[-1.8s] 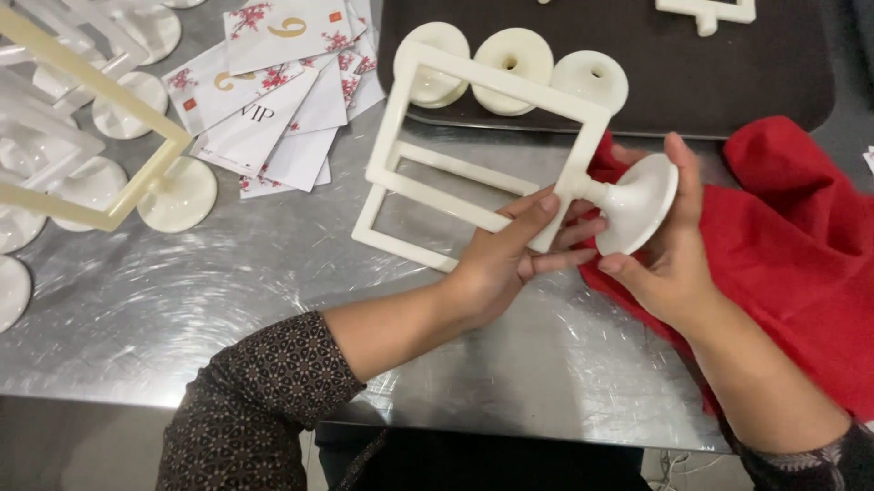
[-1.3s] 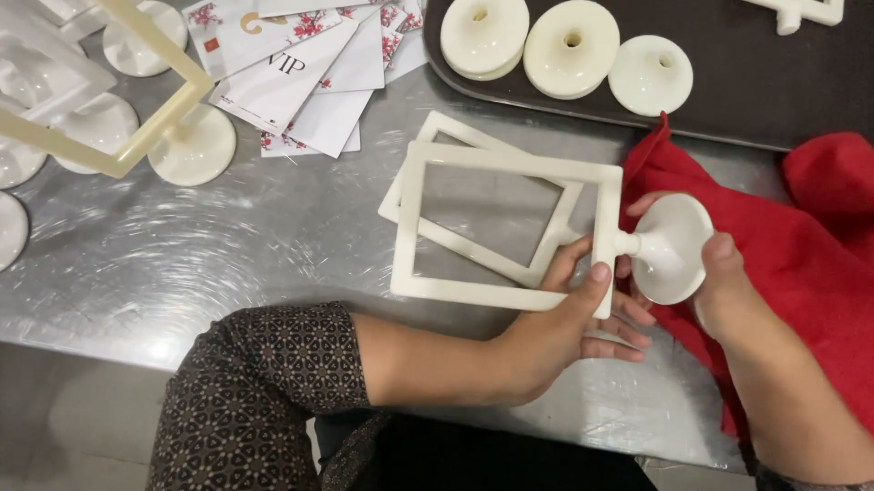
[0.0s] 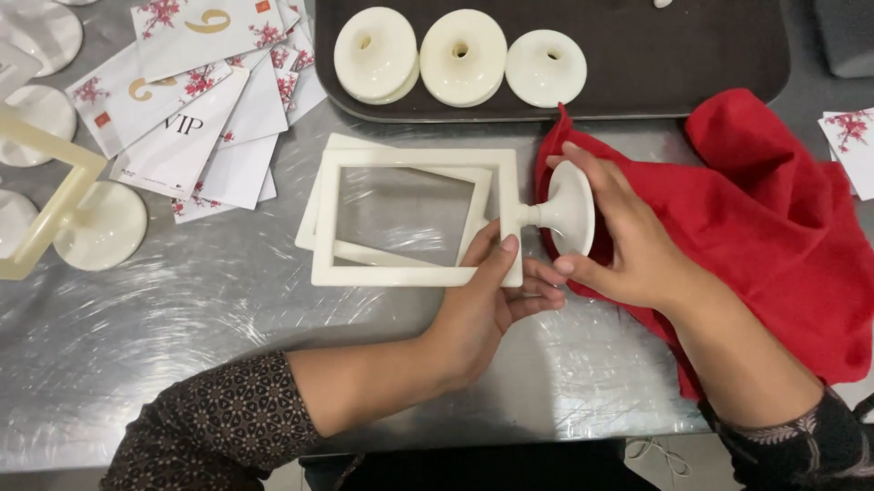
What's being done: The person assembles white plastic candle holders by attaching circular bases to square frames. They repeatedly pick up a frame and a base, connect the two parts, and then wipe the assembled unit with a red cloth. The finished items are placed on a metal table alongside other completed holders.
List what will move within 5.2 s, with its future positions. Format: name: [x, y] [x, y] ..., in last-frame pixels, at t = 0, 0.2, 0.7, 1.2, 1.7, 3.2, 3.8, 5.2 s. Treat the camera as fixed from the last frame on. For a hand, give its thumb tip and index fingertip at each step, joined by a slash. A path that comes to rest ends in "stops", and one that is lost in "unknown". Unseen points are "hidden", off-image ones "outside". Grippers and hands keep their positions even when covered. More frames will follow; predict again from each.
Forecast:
white frame holder with round base: [437, 218] [441, 210] [445, 187] [414, 170] [313, 151] [264, 147] [297, 153] [283, 147]
pair of cream plastic frames: hidden hidden hidden outside outside [494, 220] [512, 227] [673, 23]
left hand: [513, 236]/[533, 230] [518, 239]/[529, 223] [525, 234]/[543, 207] [490, 208]/[521, 195] [420, 182]/[456, 167] [296, 181]/[328, 163] [328, 214]/[359, 202] [325, 218]/[358, 195]
right hand: [556, 263]/[566, 150] [556, 262]/[567, 159] [583, 262]/[578, 152] [592, 6]/outside outside [515, 345]/[547, 279] [519, 363]/[543, 287] [686, 40]/[689, 48]

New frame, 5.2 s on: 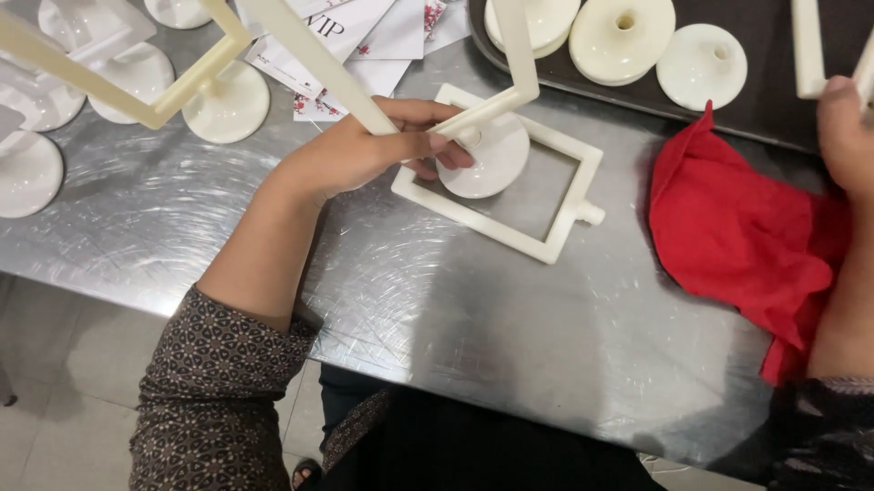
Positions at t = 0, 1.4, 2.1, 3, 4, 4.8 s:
white frame holder with round base: [430, 61] [489, 105] [481, 108] [552, 109] [210, 235] [49, 199]
pair of cream plastic frames: [833, 52] outside stops
left hand: [447, 141]/[477, 130] [543, 197]/[571, 176] [542, 193]/[576, 166] [538, 216]/[558, 173] [241, 305]/[194, 281] [63, 232]/[73, 225]
right hand: [841, 73]/[839, 84] [593, 264]/[660, 147] [572, 267]/[654, 135] [568, 247]/[621, 160] [563, 250]/[578, 191] [565, 247]/[573, 192]

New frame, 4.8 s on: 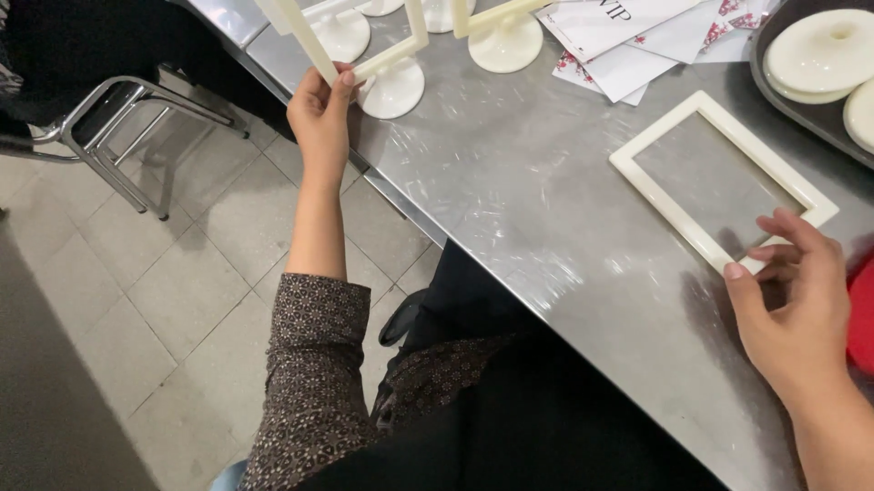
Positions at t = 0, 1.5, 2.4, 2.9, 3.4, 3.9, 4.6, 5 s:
white frame holder with round base: [362, 41] [422, 2] stops
white rectangular plastic frame: [721, 184] [707, 179] [754, 163] [778, 127] [795, 129] [767, 111] [781, 161] [804, 165]
round white plastic base: hidden outside outside outside outside outside [869, 283] outside
left hand: [347, 73]/[351, 72] [693, 161]/[684, 99] [726, 103]/[713, 104] [727, 52]/[732, 66] [735, 60]/[740, 69] [708, 41]/[719, 48] [735, 78]/[752, 54] [741, 90]/[764, 89]
right hand: [739, 266]/[779, 215] outside outside outside outside [857, 251]/outside [861, 247]/[848, 240] outside

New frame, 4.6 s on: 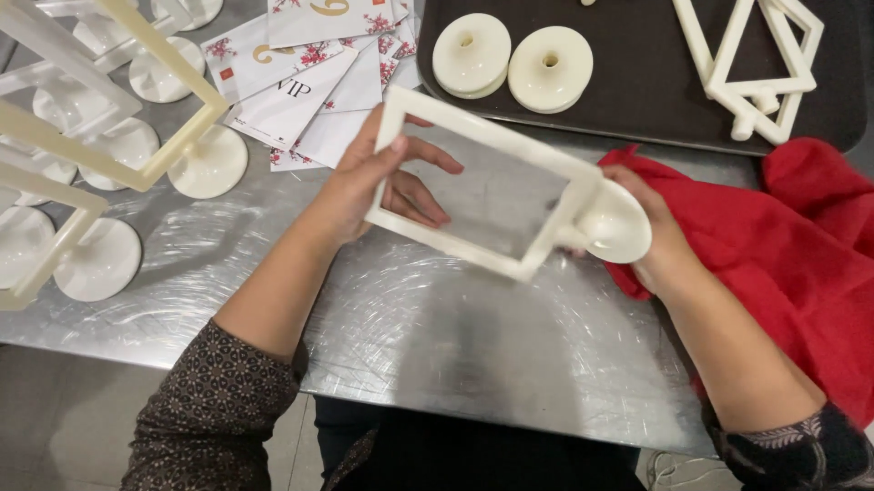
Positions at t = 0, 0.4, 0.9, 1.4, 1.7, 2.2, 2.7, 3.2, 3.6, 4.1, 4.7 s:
white rectangular plastic frame: [485, 183] [501, 180] [493, 173] [499, 171] [496, 175] [475, 172] [490, 167] [480, 165] [486, 173] [479, 180] [480, 179]
round white plastic base: [610, 221] [636, 216] [634, 201] [629, 210] [627, 207] [618, 205] [619, 209] [614, 189] [618, 212] [611, 211] [624, 203]
left hand: [407, 139]/[420, 98] [421, 141]/[443, 124] [411, 125]/[438, 127] [421, 149]/[442, 134] [415, 137]/[443, 135] [385, 111]/[424, 129] [407, 123]/[430, 124] [376, 99]/[384, 148] [384, 122]/[383, 164] [378, 105]/[386, 156] [383, 113]/[386, 167]
right hand: [591, 197]/[583, 191] [619, 172]/[599, 173] [643, 205]/[651, 124] [671, 164]/[585, 183] [681, 147]/[579, 166] [591, 243]/[658, 115] [649, 194]/[618, 131] [612, 232]/[628, 121] [669, 167]/[563, 219] [585, 261]/[635, 155] [654, 222]/[649, 131]

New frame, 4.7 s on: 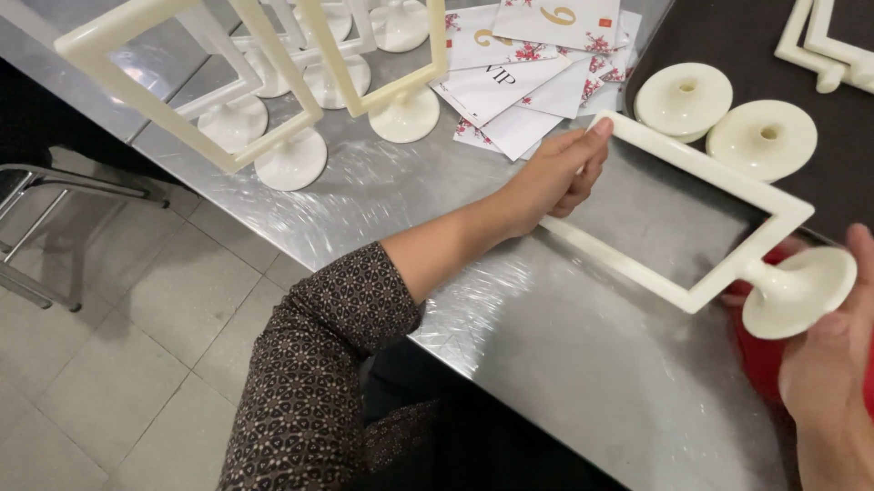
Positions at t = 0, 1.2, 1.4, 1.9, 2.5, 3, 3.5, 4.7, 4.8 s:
white rectangular plastic frame: [673, 210] [664, 234] [665, 224] [679, 222] [724, 125] outside [790, 166] [763, 178] [757, 181]
round white plastic base: [798, 292] [812, 303] [813, 293] [812, 283] [701, 282] [711, 276] [701, 285] [686, 253] [679, 257]
left hand: [611, 118]/[578, 168] [608, 134]/[599, 180] [603, 141]/[601, 182] [567, 114]/[661, 160] [690, 252]/[717, 214] [744, 224]/[749, 189] [737, 293]/[736, 249] [677, 208]/[697, 181] [661, 222]/[685, 197]
right hand: [836, 321]/[855, 232] [757, 325]/[861, 247] [840, 311]/[825, 238] outside/[801, 220] [675, 284]/[727, 254] [749, 259]/[736, 237] [745, 254]/[733, 229] [769, 257]/[772, 236] [768, 263]/[777, 232]

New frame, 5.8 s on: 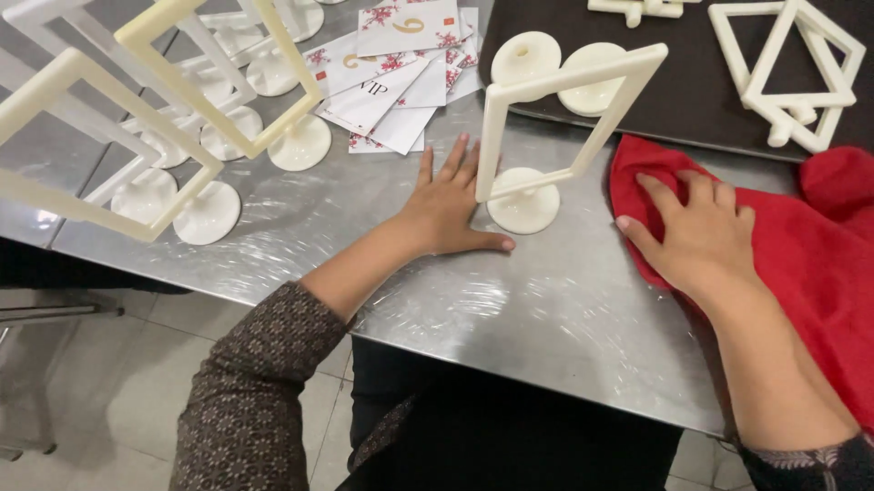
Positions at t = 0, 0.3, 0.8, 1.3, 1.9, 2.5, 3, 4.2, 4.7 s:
white rectangular plastic frame: [560, 120] [591, 120] [657, 77] [500, 141] [470, 173] [647, 195] [591, 171] [545, 169] [545, 170]
round white plastic base: [523, 200] [547, 204] [577, 194] [611, 183] [610, 188] [675, 286] [672, 262] [662, 248] [657, 257]
red cloth: [799, 266] [809, 270] [806, 275] [744, 228] [751, 227] [774, 222] [776, 216] [776, 219] [789, 218]
round cream plastic base: [594, 78] [594, 78] [594, 78] [594, 78] [594, 78] [613, 70] [649, 89] [653, 102] [653, 102]
round cream plastic base: [526, 61] [526, 61] [526, 61] [526, 61] [526, 61] [526, 61] [526, 61] [694, 93] [701, 108]
left hand: [514, 249]/[500, 153] [549, 220]/[562, 180] [655, 213]/[655, 176] [632, 184]/[594, 162] [630, 234]/[586, 157] [650, 333]/[669, 254] [657, 309]/[662, 228] [656, 301]/[649, 214] [653, 310]/[649, 225]
right hand: [623, 217]/[646, 176] [673, 181]/[680, 180] [663, 192]/[675, 197] [643, 123]/[616, 143] [622, 112]/[622, 107] [627, 69]/[636, 51] [635, 81]/[655, 51] [717, 85]/[719, 60] [726, 133]/[708, 92]

